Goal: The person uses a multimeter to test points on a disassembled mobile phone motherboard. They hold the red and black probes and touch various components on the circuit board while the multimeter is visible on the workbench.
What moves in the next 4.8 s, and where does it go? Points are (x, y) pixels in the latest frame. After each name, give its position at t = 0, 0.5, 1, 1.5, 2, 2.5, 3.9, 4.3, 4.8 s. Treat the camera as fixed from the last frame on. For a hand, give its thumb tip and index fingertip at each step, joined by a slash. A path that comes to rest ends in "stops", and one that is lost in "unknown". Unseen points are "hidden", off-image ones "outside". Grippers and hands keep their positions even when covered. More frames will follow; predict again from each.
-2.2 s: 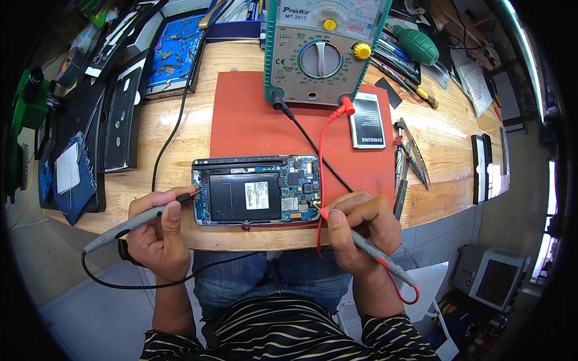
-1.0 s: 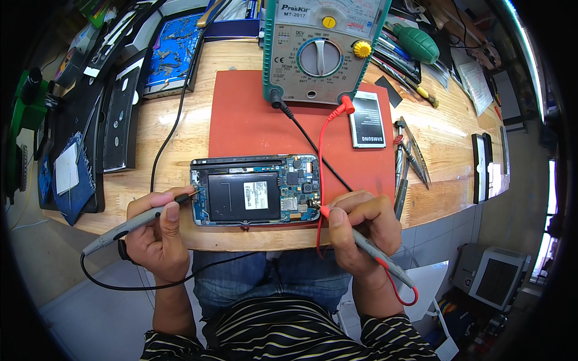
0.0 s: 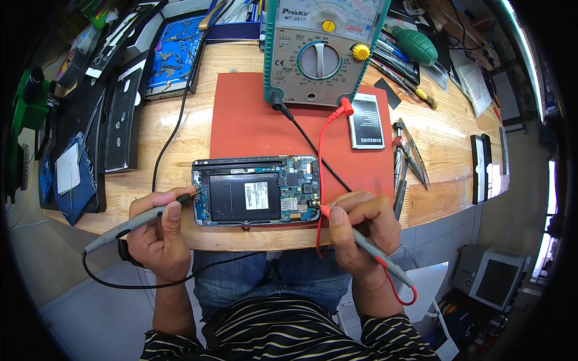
right hand: (329, 208)/(348, 218) (336, 209)/(352, 217) (337, 207)/(353, 215) (339, 210)/(359, 210) (331, 226)/(357, 215) (315, 212)/(337, 216) (313, 209)/(332, 218) stops

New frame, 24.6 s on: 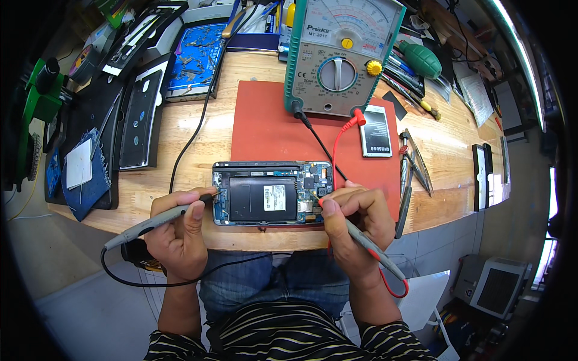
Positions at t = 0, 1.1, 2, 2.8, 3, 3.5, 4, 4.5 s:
grey multimeter probe with red tip and lead: (362, 239) (362, 239) (363, 240) (363, 240) (370, 279) (354, 350) (374, 237) (373, 235)
right hand: (324, 204)/(339, 211) (328, 203)/(343, 211) (328, 203)/(342, 211) (329, 206)/(343, 213) (330, 294)/(359, 268) outside/(364, 351) (336, 230)/(366, 216) (346, 201)/(360, 216)

